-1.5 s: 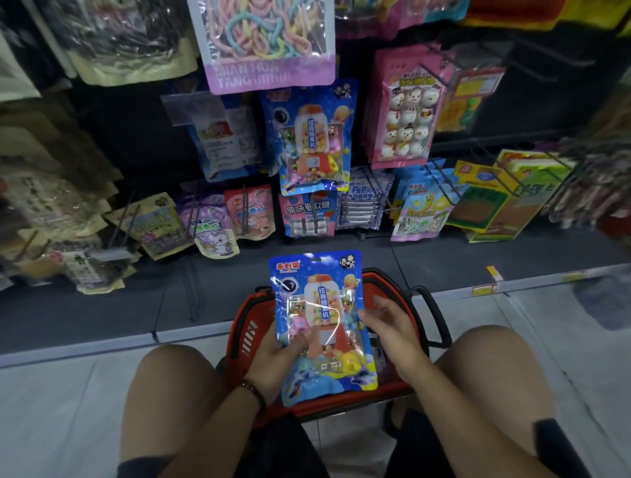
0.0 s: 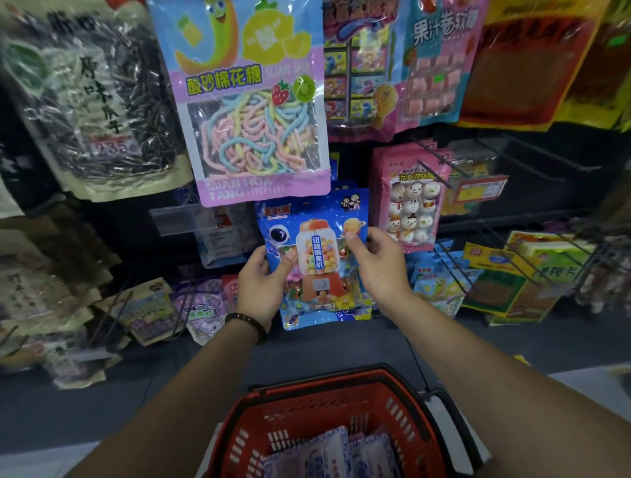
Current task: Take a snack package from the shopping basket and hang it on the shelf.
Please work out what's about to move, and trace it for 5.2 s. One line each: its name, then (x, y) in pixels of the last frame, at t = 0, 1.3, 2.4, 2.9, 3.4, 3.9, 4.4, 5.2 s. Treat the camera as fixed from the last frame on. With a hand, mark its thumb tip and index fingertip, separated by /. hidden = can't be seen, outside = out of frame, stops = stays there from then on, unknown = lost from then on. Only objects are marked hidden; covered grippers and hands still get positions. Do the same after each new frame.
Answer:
blue gumball-machine candy bag: (317, 258) (309, 237) stops
white and blue yogurt candy bag: (311, 458) (311, 458) (299, 440) (318, 446) outside (339, 459) (309, 429) (372, 351)
left hand: (289, 254)/(286, 244) (306, 399)/(304, 389) (305, 470)/(305, 466) (294, 468)/(281, 416) (299, 441)/(296, 420) (316, 435)/(298, 427) (297, 404)/(298, 388) (328, 349)/(323, 352)
right hand: (349, 230)/(348, 243) (341, 361)/(345, 366) outside (349, 437)/(339, 433) (354, 390)/(342, 381) (354, 416)/(347, 402) (350, 399)/(361, 361) (395, 352)/(400, 352)

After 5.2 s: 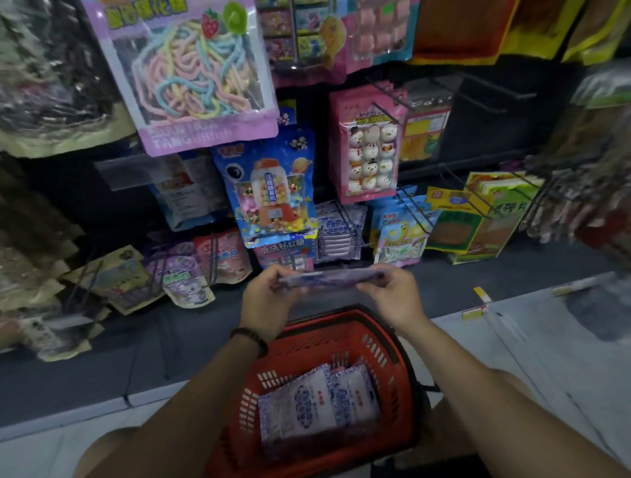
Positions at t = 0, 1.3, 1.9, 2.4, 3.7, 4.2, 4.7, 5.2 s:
white and blue yogurt candy bag: (330, 280) (359, 273) (357, 276) (347, 260) (354, 254) stops
white and blue yogurt candy bag: (298, 409) (298, 409) (298, 409) (298, 409) (302, 406) (300, 395) (309, 379) (309, 362)
left hand: (297, 288)/(292, 291) (339, 255)/(341, 260) (336, 254)/(322, 266) (330, 233)/(314, 255) (307, 411)/(301, 412) (298, 408)/(296, 408) (284, 390)/(269, 366) (275, 367)/(275, 346)
right hand: (358, 285)/(361, 283) (378, 244)/(385, 251) (381, 240)/(383, 258) (371, 242)/(384, 238) (328, 406)/(346, 396) (318, 392)/(311, 394) (326, 364)/(318, 359) (328, 303)/(322, 301)

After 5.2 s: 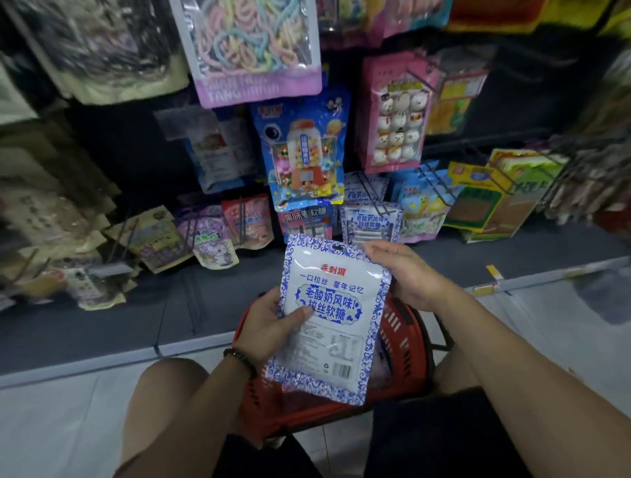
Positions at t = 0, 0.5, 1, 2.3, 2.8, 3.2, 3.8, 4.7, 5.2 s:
white and blue yogurt candy bag: (330, 317) (328, 286) (323, 260) (379, 229) (380, 235) (382, 233) (379, 222) (370, 225) (370, 225)
left hand: (306, 312)/(305, 294) (304, 278)/(279, 266) (313, 272)/(317, 259) (355, 238)/(356, 233) (365, 221)/(352, 241) (364, 222)/(348, 230) (363, 208)/(338, 223) (330, 328)/(332, 331) (334, 361)/(329, 365)
right hand: (359, 254)/(351, 255) (352, 290)/(348, 277) (324, 297)/(321, 284) (398, 237)/(402, 235) (400, 213)/(401, 224) (405, 207)/(411, 215) (395, 210)/(403, 211) (354, 301)/(357, 311) (361, 334)/(370, 352)

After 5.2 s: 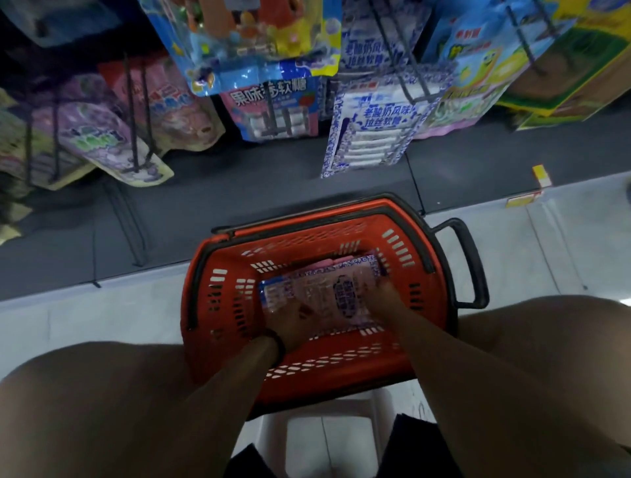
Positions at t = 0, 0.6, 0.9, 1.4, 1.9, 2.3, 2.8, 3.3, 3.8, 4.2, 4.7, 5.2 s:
white and blue yogurt candy bag: (323, 296) (312, 301) (306, 290) (301, 288) (308, 285) (314, 292) (305, 292) (287, 210) (325, 232) (374, 166) (411, 158) (398, 149)
left hand: (319, 317)/(313, 319) (315, 303)/(315, 306) (305, 306)/(305, 310) (303, 307)/(303, 308) (291, 282)/(295, 281) (277, 307)/(253, 261) (254, 339)/(242, 295) (353, 383)/(289, 255) (275, 279)/(269, 211) (333, 196)/(297, 135) (392, 162)/(389, 176) (367, 127)/(375, 150)
right hand: (356, 274)/(365, 290) (354, 304)/(353, 306) (343, 310)/(346, 312) (326, 310)/(334, 310) (324, 295)/(321, 293) (347, 285)/(342, 245) (359, 291)/(341, 249) (293, 311)/(297, 274) (430, 193)/(428, 178) (467, 158)/(502, 158) (460, 151)/(481, 157) (427, 151)/(449, 112)

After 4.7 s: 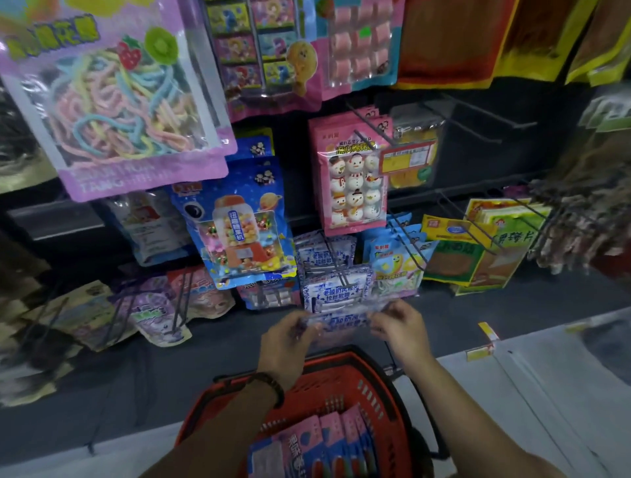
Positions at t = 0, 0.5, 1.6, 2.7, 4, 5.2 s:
white and blue yogurt candy bag: (342, 320) (342, 317) (341, 308) (343, 301) stops
pink and blue fruit roll candy bag: (286, 453) (286, 453) (286, 453) (292, 463) (296, 433) (274, 354)
left hand: (321, 323)/(320, 332) (317, 302)/(323, 316) (320, 297)/(315, 317) (261, 424)/(261, 429) (257, 457)/(258, 414) (250, 429)/(242, 396)
right hand: (369, 316)/(380, 319) (359, 316)/(370, 292) (354, 325)/(366, 305) (318, 464)/(327, 469) (294, 431)/(282, 419) (247, 438)/(237, 423)

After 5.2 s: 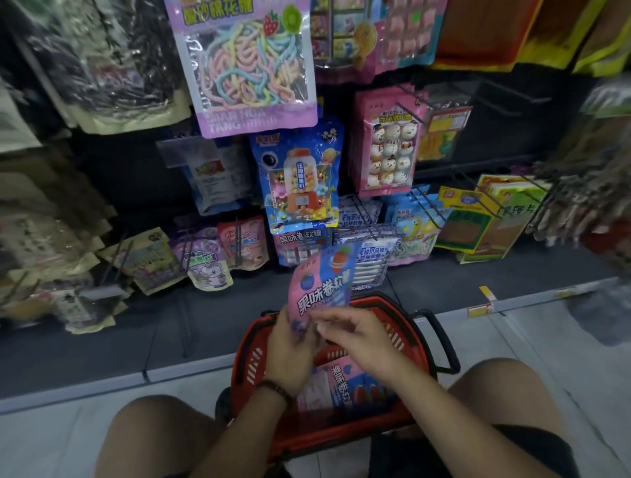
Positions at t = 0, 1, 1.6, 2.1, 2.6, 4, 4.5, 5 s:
pink and blue fruit roll candy bag: (321, 286) (313, 282) (312, 268) (308, 268) (308, 264) stops
pink and blue fruit roll candy bag: (333, 386) (333, 386) (333, 386) (333, 386) (333, 386) (324, 385) (321, 364) (327, 352)
left hand: (321, 321)/(313, 299) (288, 290)/(289, 286) (295, 257)/(298, 260) (289, 248)/(288, 254) (287, 247)/(281, 255) (321, 353)/(322, 353) (311, 351)/(307, 342) (303, 335)/(307, 325)
right hand: (321, 325)/(313, 314) (339, 272)/(337, 267) (324, 248)/(329, 253) (321, 245)/(325, 251) (326, 277)/(335, 261) (345, 388)/(353, 393) (339, 351)/(337, 356) (349, 298)/(342, 304)

